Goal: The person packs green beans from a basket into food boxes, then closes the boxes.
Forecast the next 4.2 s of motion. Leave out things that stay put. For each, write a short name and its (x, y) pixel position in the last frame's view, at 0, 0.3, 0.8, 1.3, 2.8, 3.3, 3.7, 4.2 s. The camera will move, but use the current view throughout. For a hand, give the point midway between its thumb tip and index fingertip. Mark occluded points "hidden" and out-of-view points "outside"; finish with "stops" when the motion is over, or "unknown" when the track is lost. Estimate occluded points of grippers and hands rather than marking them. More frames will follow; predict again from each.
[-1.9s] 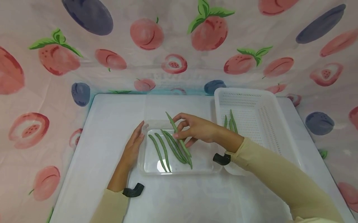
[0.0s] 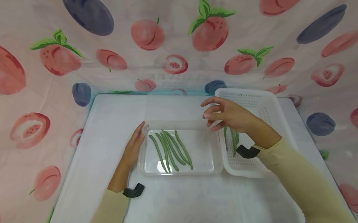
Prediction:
green bean: (237, 134) (237, 134) (237, 134) (237, 134) (233, 127) stops
right hand: (203, 111) (223, 105) (238, 107) (239, 114) (232, 125) (233, 124) (234, 123) (231, 121)

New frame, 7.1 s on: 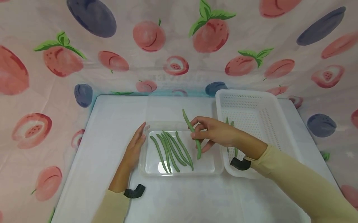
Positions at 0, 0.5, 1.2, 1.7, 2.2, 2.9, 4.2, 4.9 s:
green bean: (194, 133) (188, 135) (185, 135) (180, 134) (170, 151) stops
right hand: (191, 132) (185, 134) (181, 133) (177, 133) (178, 132) (197, 117) (239, 117) (236, 126)

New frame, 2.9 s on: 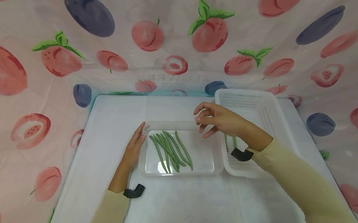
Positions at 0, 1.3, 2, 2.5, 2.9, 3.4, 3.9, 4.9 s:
green bean: (234, 141) (234, 141) (234, 141) (234, 138) (234, 139) (237, 138) (235, 137) (233, 128)
right hand: (196, 117) (238, 116) (235, 125) (232, 129) (232, 130) (234, 127) (231, 126) (229, 117)

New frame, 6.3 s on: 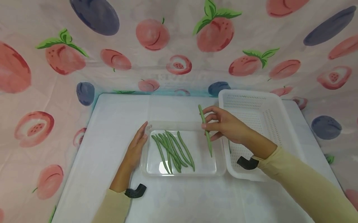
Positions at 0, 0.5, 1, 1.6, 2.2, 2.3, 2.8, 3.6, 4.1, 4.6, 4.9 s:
green bean: (206, 131) (197, 132) (190, 133) (188, 134) (177, 150) stops
green bean: (229, 146) (229, 146) (229, 146) (229, 146) (229, 146) (229, 146) (229, 146) (229, 146) (229, 146) (231, 133) (230, 134)
right hand: (202, 119) (192, 122) (184, 124) (183, 125) (188, 123) (191, 121) (214, 108) (233, 111) (230, 120) (229, 124) (229, 126)

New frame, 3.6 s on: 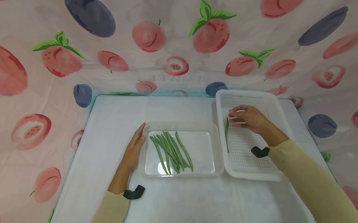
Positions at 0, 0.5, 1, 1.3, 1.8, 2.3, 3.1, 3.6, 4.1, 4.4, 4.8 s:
green bean: (227, 134) (227, 134) (226, 133) (226, 134) (229, 132) (232, 130) (228, 125) (217, 126) (206, 128) (200, 130) (193, 131)
right hand: (231, 111) (228, 120) (227, 124) (227, 126) (228, 123) (229, 120) (224, 117) (214, 119) (203, 120) (196, 122) (188, 124)

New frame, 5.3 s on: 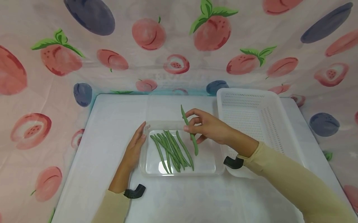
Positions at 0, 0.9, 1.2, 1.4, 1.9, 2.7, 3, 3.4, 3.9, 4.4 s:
green bean: (190, 130) (187, 133) (184, 149) stops
white plastic basket: (257, 132) (257, 132) (257, 132) (257, 132) (257, 132) (274, 131) stops
left hand: (146, 129) (146, 128) (146, 129) (146, 128) (146, 128) (143, 122) (143, 111) (146, 101) (157, 101) (155, 97)
right hand: (184, 123) (185, 124) (187, 124) (194, 123) (208, 124) (220, 124) (210, 111) (204, 101) (201, 100) (204, 99)

